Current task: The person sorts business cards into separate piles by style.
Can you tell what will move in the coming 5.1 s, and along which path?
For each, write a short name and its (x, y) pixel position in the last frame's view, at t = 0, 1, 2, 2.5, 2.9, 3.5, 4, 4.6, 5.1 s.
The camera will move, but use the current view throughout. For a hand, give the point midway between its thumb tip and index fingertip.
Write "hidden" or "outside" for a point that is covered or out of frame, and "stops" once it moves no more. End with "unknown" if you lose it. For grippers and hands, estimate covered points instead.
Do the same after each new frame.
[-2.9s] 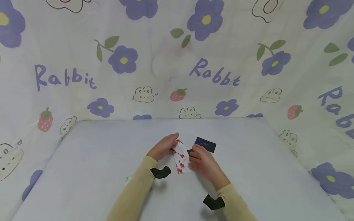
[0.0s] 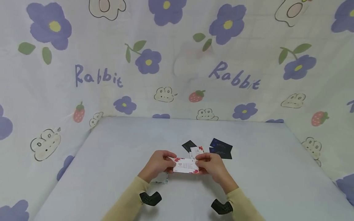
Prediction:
white business card with red flowers: (186, 166) (186, 177) stops
left hand: (179, 156) (179, 164) (182, 161) (172, 146) (170, 148) (171, 149) (193, 144) stops
right hand: (197, 156) (196, 167) (194, 167) (207, 152) (212, 153) (211, 154) (205, 158) (205, 161) (208, 157)

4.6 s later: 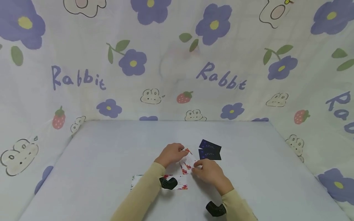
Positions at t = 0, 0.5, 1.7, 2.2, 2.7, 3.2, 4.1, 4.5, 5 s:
white business card with red flowers: (189, 160) (189, 159) (187, 163) (177, 170) (173, 174) (174, 174) (174, 180) stops
left hand: (188, 147) (185, 146) (180, 157) (170, 162) (166, 165) (167, 166) stops
right hand: (195, 163) (198, 158) (196, 156) (187, 161) (183, 164) (184, 165) (183, 170) (183, 170) (184, 167)

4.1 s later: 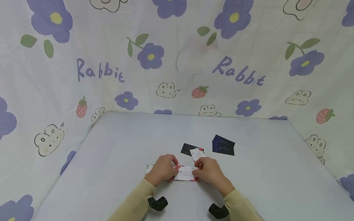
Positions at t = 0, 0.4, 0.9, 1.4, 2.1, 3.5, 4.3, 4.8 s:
white business card with red flowers: (197, 154) (197, 154) (197, 154) (197, 154) (197, 154) (206, 153) stops
left hand: (180, 163) (180, 163) (180, 161) (168, 147) (168, 146) (200, 145) (198, 142) (196, 147)
right hand: (196, 165) (196, 164) (197, 162) (211, 149) (213, 149) (212, 158) (209, 156) (211, 152)

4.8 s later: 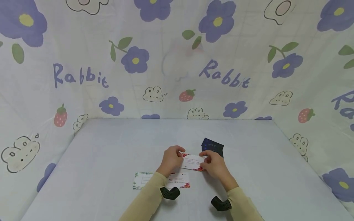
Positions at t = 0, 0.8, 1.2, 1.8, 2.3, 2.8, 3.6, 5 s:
white business card with red flowers: (192, 162) (178, 169) (176, 172) (176, 175) (176, 180) stops
left hand: (185, 151) (171, 160) (169, 162) (170, 164) (170, 168) (170, 168) (165, 163) (165, 154)
right hand: (200, 155) (188, 161) (186, 163) (185, 166) (184, 170) (184, 170) (184, 170) (191, 157)

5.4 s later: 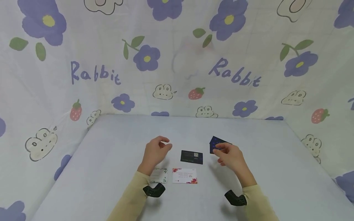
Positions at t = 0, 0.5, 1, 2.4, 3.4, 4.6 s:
black business card with QR code: (192, 157) (192, 157) (192, 157) (192, 157) (194, 159) (206, 167)
left hand: (173, 140) (174, 141) (186, 143) (185, 143) (186, 150) (196, 158)
right hand: (214, 146) (215, 145) (208, 145) (205, 147) (203, 152) (212, 160)

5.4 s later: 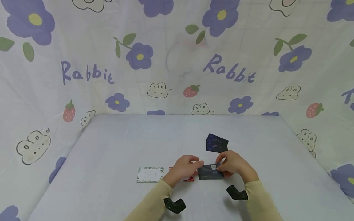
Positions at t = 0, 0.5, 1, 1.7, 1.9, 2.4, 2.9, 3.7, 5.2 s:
dark blue business card: (217, 146) (217, 146) (217, 146) (217, 146) (217, 146) (217, 146) (217, 146) (218, 146) (208, 160)
left hand: (202, 157) (202, 157) (192, 146) (179, 136) (179, 136) (180, 136) (195, 138) (210, 136) (195, 147)
right hand: (216, 162) (217, 161) (219, 151) (223, 140) (223, 140) (224, 139) (232, 136) (230, 136) (216, 149)

